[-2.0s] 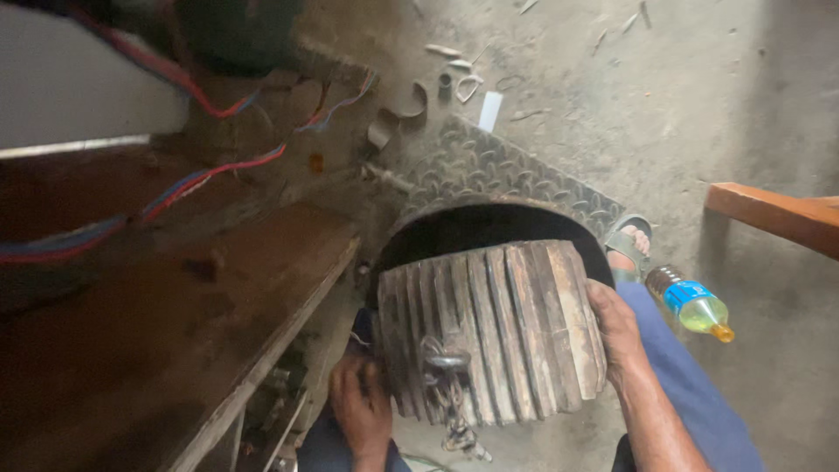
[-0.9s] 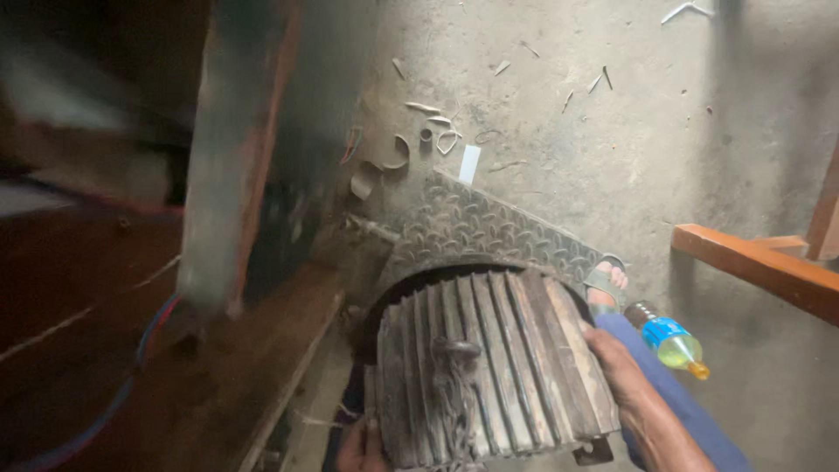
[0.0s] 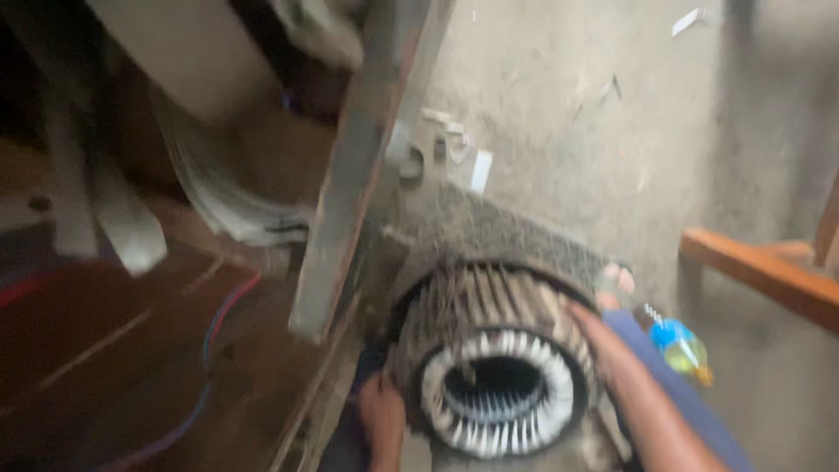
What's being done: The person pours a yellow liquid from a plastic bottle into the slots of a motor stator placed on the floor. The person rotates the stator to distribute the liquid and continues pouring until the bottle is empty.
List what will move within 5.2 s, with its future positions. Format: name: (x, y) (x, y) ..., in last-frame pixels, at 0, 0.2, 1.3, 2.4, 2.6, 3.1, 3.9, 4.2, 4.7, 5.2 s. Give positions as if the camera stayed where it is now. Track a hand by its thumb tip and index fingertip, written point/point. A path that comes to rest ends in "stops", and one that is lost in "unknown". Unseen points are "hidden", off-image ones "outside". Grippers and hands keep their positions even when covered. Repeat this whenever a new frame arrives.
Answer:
ribbed metal motor stator: (496, 367) (488, 364) (476, 354) stops
plastic bottle with blue label: (675, 345) (675, 345) (675, 345) (689, 354) (716, 410) outside outside outside outside outside
left hand: (384, 373)/(389, 378) (372, 370)/(374, 377) (399, 471)/(387, 447) (422, 398)/(415, 388) (428, 361)/(435, 360) outside outside outside outside/(430, 466) (432, 458)/(426, 455)
right hand: (558, 302)/(537, 314) (556, 305)/(539, 317) (668, 418)/(683, 408) (666, 349)/(696, 338) (689, 397)/(720, 391) outside outside outside outside outside

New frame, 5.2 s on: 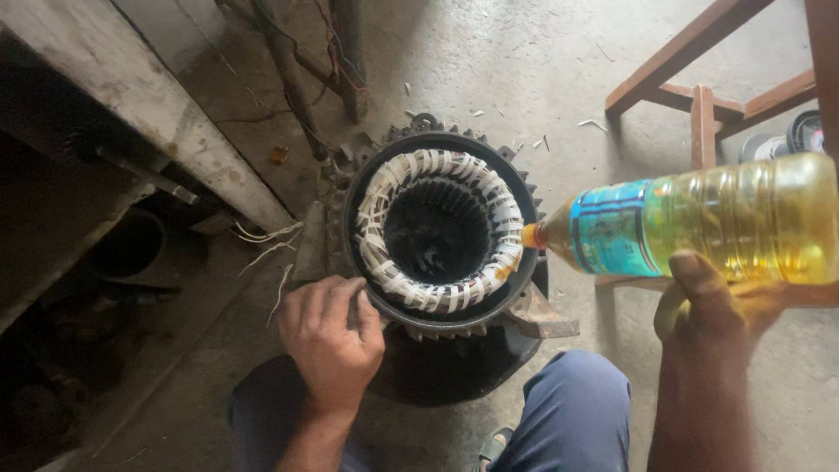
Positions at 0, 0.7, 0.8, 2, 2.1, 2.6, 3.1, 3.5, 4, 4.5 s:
plastic bottle with blue label: (688, 226) (585, 86) (563, 82) (544, 253) (572, 247) (635, 133) (541, 30) (456, 37) (426, 67) (400, 80)
left hand: (364, 297)/(360, 282) (353, 305)/(354, 279) (352, 306)/(354, 279) (341, 305)/(338, 298) (340, 306)/(338, 298) (341, 306)/(340, 299) (345, 305)/(343, 295) stops
right hand: (678, 256)/(760, 199) (555, 115)/(647, 44) (539, 113)/(626, 41) (519, 283)/(574, 201) (547, 277)/(607, 194) (604, 158)/(682, 71) (507, 64)/outside (425, 73)/outside (397, 105)/(485, 2) (370, 141)/(453, 24)

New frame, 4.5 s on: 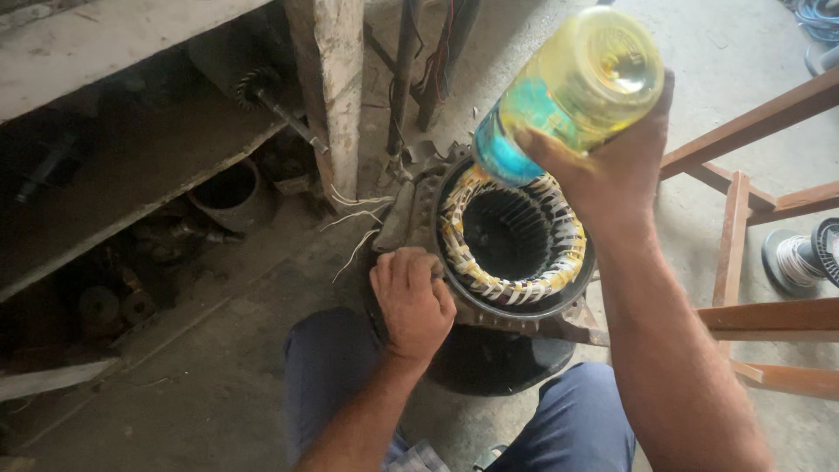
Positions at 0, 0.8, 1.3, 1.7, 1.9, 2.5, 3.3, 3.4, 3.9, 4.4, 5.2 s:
plastic bottle with blue label: (568, 98) (557, 123) (552, 128) (561, 189) (593, 219) (611, 230) (662, 292) (651, 290) (663, 308) (717, 288) (735, 282)
right hand: (523, 139)/(614, 68) (519, 152)/(607, 85) (514, 164)/(595, 97) (521, 226)/(590, 157) (553, 255)/(619, 175) (565, 255)/(650, 189) (620, 310)/(705, 255) (611, 315)/(697, 259) (619, 325)/(723, 287) (677, 303)/(792, 266) (696, 298)/(788, 252)

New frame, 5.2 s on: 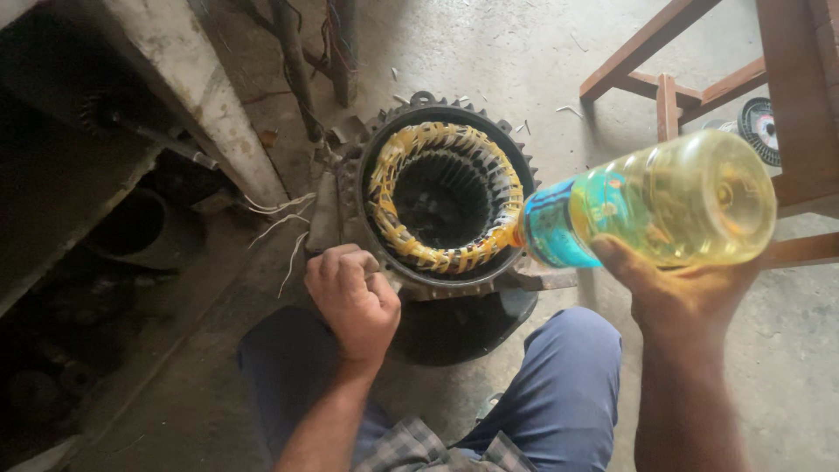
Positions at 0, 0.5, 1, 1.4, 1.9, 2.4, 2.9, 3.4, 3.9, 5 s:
plastic bottle with blue label: (649, 207) (665, 149) (660, 123) (664, 118) (662, 91) (646, 71) (640, 78) (627, 64) (598, 42) (580, 53)
right hand: (613, 234)/(695, 162) (623, 181)/(696, 109) (614, 165)/(688, 88) (618, 158)/(690, 86) (619, 127)/(708, 55) (606, 101)/(707, 17) (601, 119)/(693, 39) (580, 95)/(676, 17) (561, 61)/(616, 1) (552, 107)/(586, 10)

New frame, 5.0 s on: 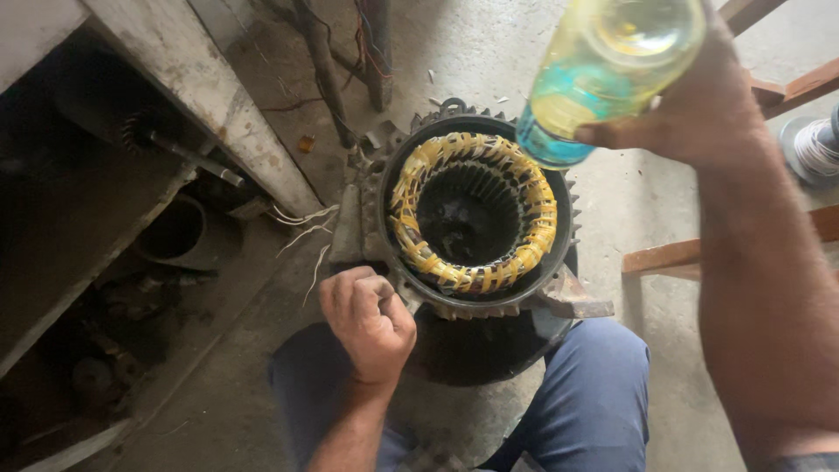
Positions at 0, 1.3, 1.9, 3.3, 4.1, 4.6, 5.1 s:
plastic bottle with blue label: (610, 68) (576, 16) (536, 18) (509, 17) (542, 21) (567, 23) (595, 41)
right hand: (577, 127)/(617, 20) (553, 61)/outside (514, 62)/outside (459, 13)/outside (496, 20)/outside (525, 31)/outside (549, 41)/outside

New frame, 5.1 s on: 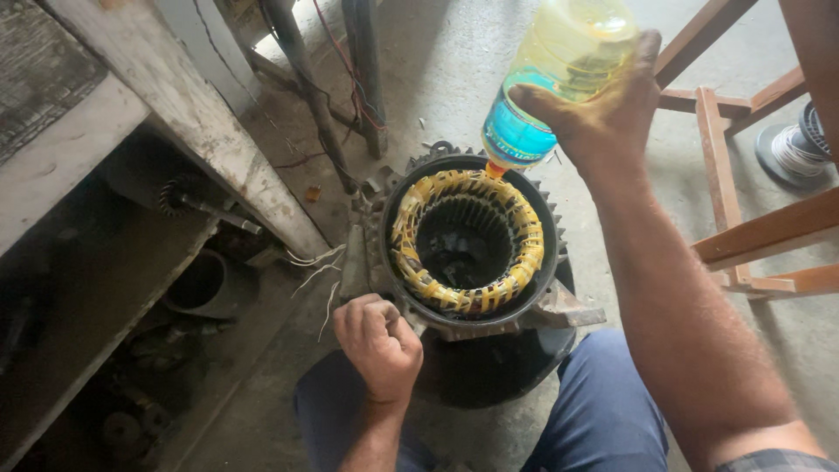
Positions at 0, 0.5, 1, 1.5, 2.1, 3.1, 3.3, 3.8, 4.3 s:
plastic bottle with blue label: (557, 81) (528, 77) (449, 87) (430, 92) (412, 124) (468, 209) (526, 225) (660, 246) (725, 167)
right hand: (519, 84)/(607, 32) (488, 78)/(571, 27) (409, 109)/(480, 42) (393, 125)/(452, 50) (379, 163)/(436, 71) (434, 269)/(498, 163) (487, 281)/(551, 170) (604, 299)/(696, 186) (684, 208)/(752, 123)

